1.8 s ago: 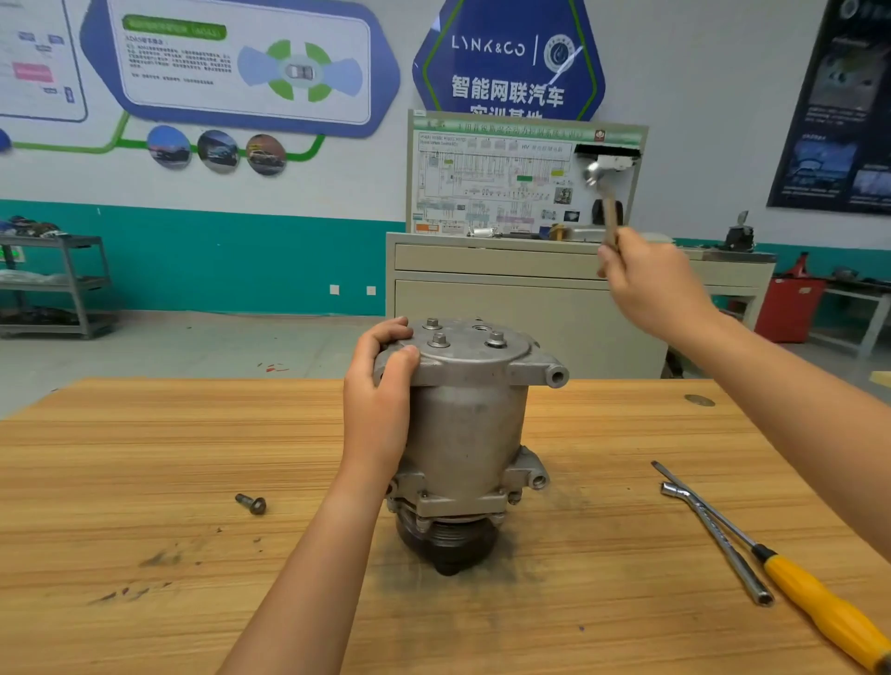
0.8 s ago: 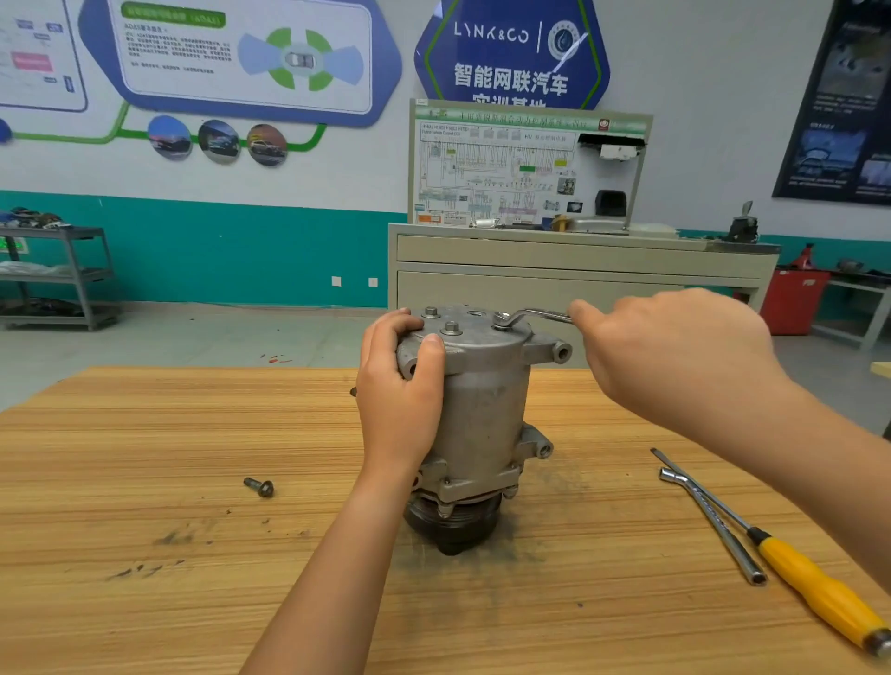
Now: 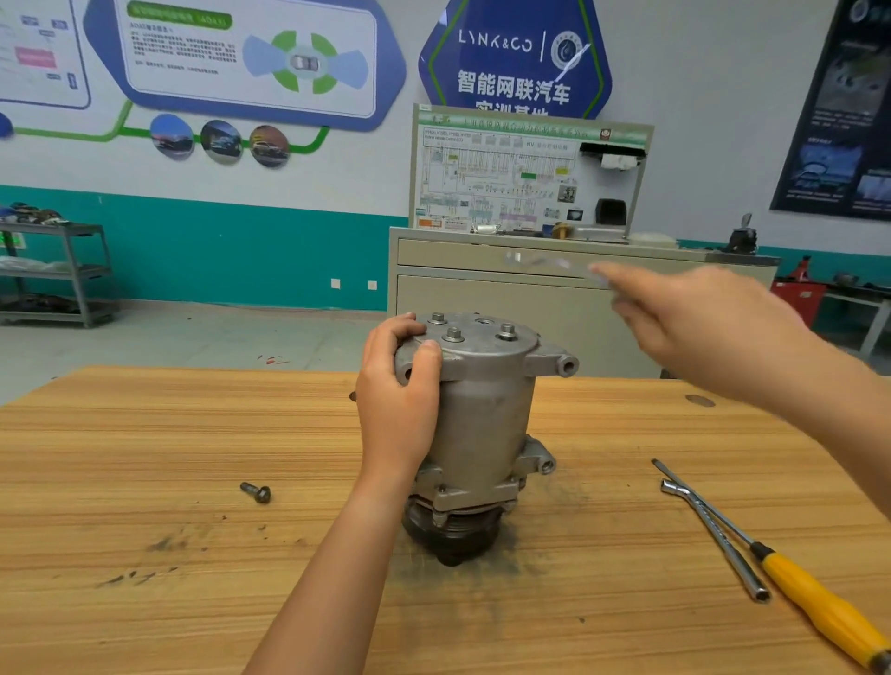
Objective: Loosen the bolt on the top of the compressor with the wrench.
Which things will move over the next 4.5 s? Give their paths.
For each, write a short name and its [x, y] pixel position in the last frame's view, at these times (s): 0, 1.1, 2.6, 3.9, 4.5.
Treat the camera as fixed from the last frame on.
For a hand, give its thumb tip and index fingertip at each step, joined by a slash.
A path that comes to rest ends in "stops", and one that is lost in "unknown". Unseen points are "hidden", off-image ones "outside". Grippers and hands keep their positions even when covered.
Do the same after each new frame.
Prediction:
silver offset ring wrench: [592, 273] [508, 295] [563, 214] [561, 325] [502, 280]
right hand: [609, 291]/[578, 253] [504, 285]/[492, 282] [550, 224]/[550, 230] [630, 342]/[574, 325] [494, 265]/[490, 264]

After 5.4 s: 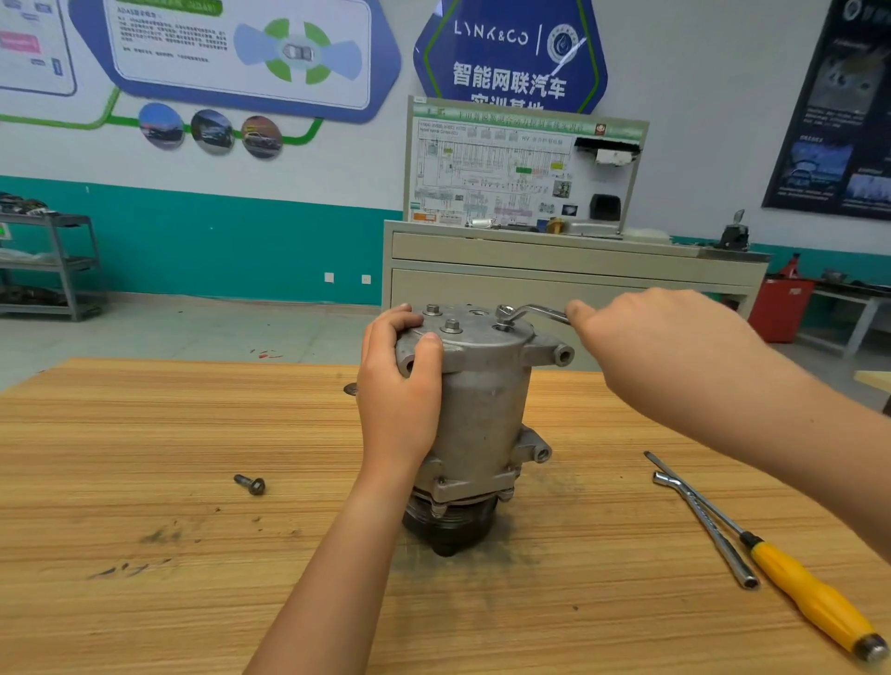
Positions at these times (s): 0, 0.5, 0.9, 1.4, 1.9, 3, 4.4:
silver offset ring wrench: [564, 317] [584, 309] [522, 240] [582, 314] [582, 308] [554, 308] [550, 305]
right hand: [617, 327]/[566, 308] [594, 319]/[588, 306] [520, 245]/[518, 253] [596, 295]/[527, 263] [596, 315]/[595, 305] [615, 306]/[557, 287] [594, 301]/[553, 286]

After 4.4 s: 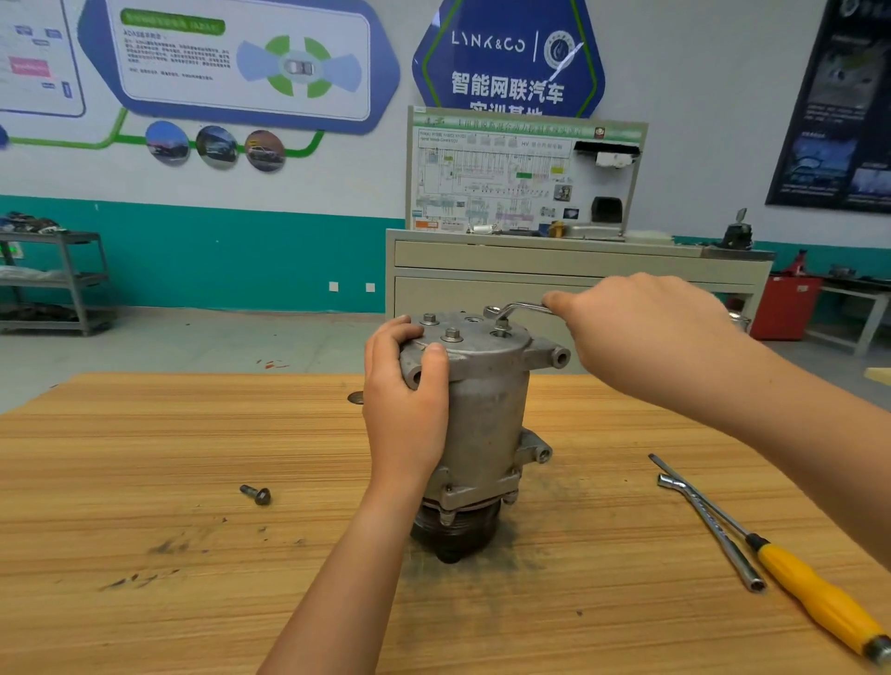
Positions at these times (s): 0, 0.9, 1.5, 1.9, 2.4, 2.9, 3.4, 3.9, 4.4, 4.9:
silver offset ring wrench: [546, 310] [536, 305] [579, 319] [493, 295] [600, 302] [557, 321] [500, 296] [590, 324] [558, 323] [583, 312]
left hand: [435, 342]/[428, 325] [431, 342]/[427, 324] [441, 342]/[440, 325] [411, 337]/[421, 319] [427, 341]/[426, 323] [433, 344]/[428, 325] [408, 341]/[422, 320] [424, 338]/[425, 322] stops
right hand: [589, 306]/[549, 292] [604, 307]/[564, 308] [598, 323]/[588, 318] [485, 287]/[469, 273] [601, 305]/[563, 272] [624, 337]/[584, 332] [497, 288]/[486, 275] [581, 314]/[545, 288] [612, 327]/[578, 330] [598, 327]/[588, 313]

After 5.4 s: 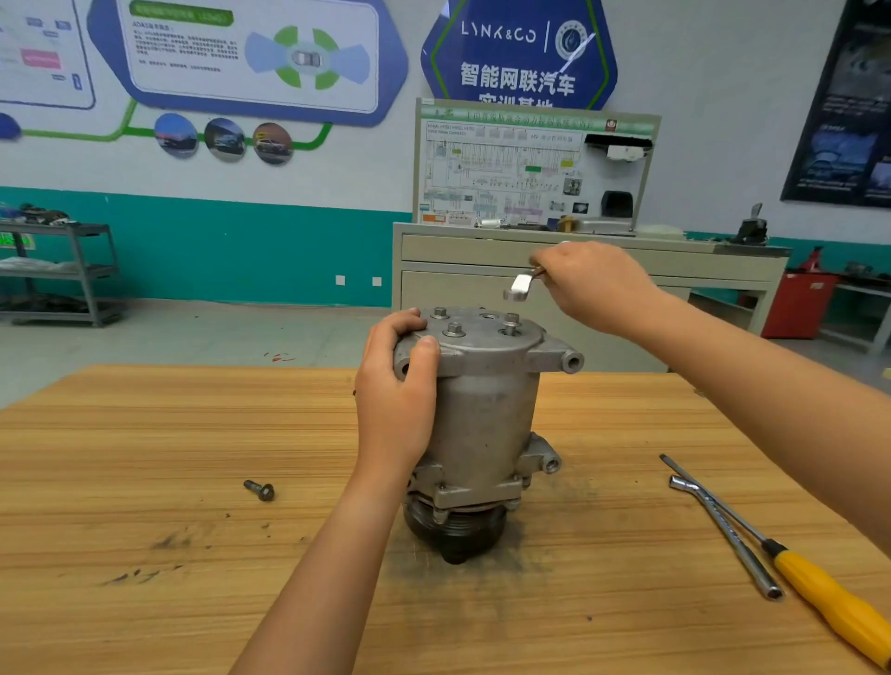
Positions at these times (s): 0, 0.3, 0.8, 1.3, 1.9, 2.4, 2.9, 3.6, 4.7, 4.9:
silver offset ring wrench: [535, 271] [599, 281] [540, 311] [503, 295] [570, 312] [547, 310] [539, 293] [586, 311] [595, 156] [577, 277]
left hand: [430, 336]/[433, 315] [431, 337]/[432, 318] [434, 339]/[435, 322] [417, 332]/[431, 315] [435, 338]/[436, 321] [426, 337]/[432, 315] [415, 336]/[429, 313] [464, 346]/[450, 326] [435, 340]/[435, 316] [434, 337]/[433, 320]
right hand: [538, 259]/[533, 250] [613, 280]/[569, 242] [594, 327]/[599, 342] [487, 284]/[477, 274] [608, 311]/[562, 287] [606, 324]/[567, 312] [546, 294]/[541, 281] [607, 307]/[565, 285] [580, 184]/[577, 159] [605, 277]/[559, 240]

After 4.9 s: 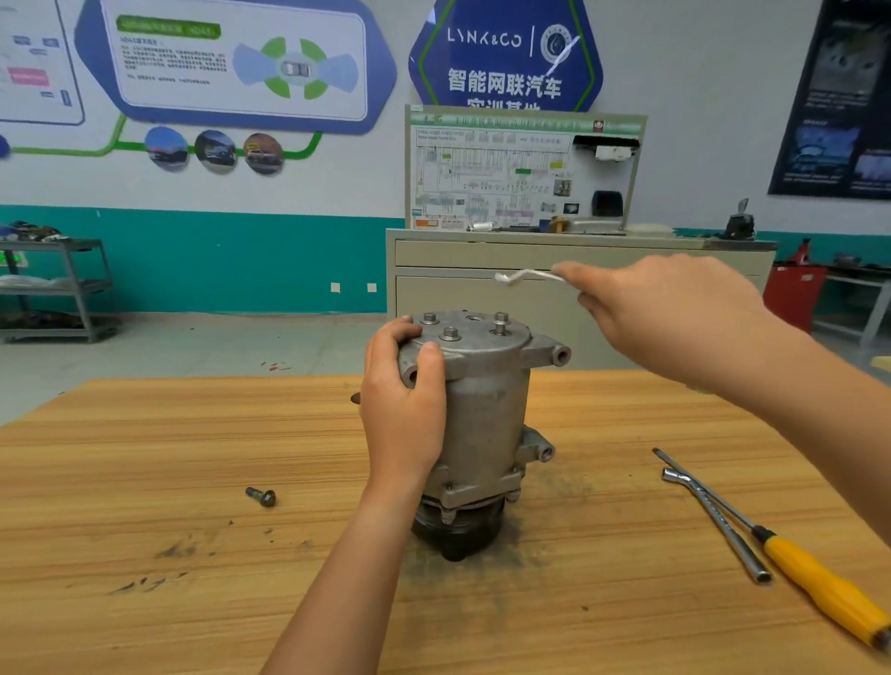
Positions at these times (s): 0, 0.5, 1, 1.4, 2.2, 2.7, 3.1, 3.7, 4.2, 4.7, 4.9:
silver offset ring wrench: [561, 278] [545, 305] [577, 312] [500, 265] [544, 309] [568, 300] [567, 208] [555, 307] [570, 301] [598, 246] [582, 305]
right hand: [587, 278]/[542, 244] [614, 303]/[555, 288] [601, 323]/[600, 312] [501, 251]/[496, 247] [593, 304]/[556, 304] [588, 314]/[569, 292] [551, 215]/[557, 226] [615, 306]/[573, 298] [577, 303]/[576, 300] [588, 247]/[570, 234] [579, 297]/[553, 282]

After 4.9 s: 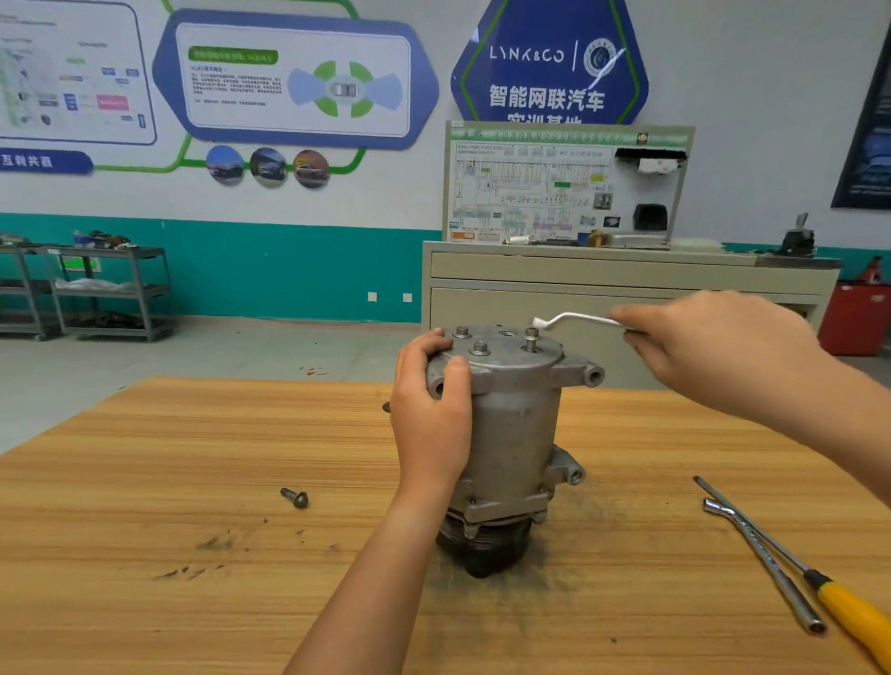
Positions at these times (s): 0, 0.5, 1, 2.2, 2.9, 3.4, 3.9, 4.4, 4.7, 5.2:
silver offset ring wrench: [617, 324] [612, 332] [586, 255] [598, 331] [614, 197] [621, 365] [621, 367] [619, 365] [616, 344] [634, 352]
short steel hex bolt: [530, 338] [534, 339] [530, 340] [531, 340] [532, 340] [395, 394] [269, 443] [276, 464] [280, 478] [289, 505]
left hand: [458, 358]/[458, 337] [460, 359]/[463, 336] [460, 357]/[460, 338] [459, 356]/[458, 338] [456, 354]/[457, 336] [550, 339]/[553, 325] [266, 443]/[267, 424] [301, 474]/[292, 459] [422, 359]/[427, 331] [448, 368]/[438, 348]
right hand: [614, 317]/[587, 300] [653, 343]/[654, 340] [574, 262]/[578, 264] [648, 348]/[632, 324] [602, 206]/[603, 215] [578, 352]/[580, 371] [580, 355]/[581, 370] [585, 353]/[579, 370] [585, 331]/[581, 347] [610, 339]/[588, 338]

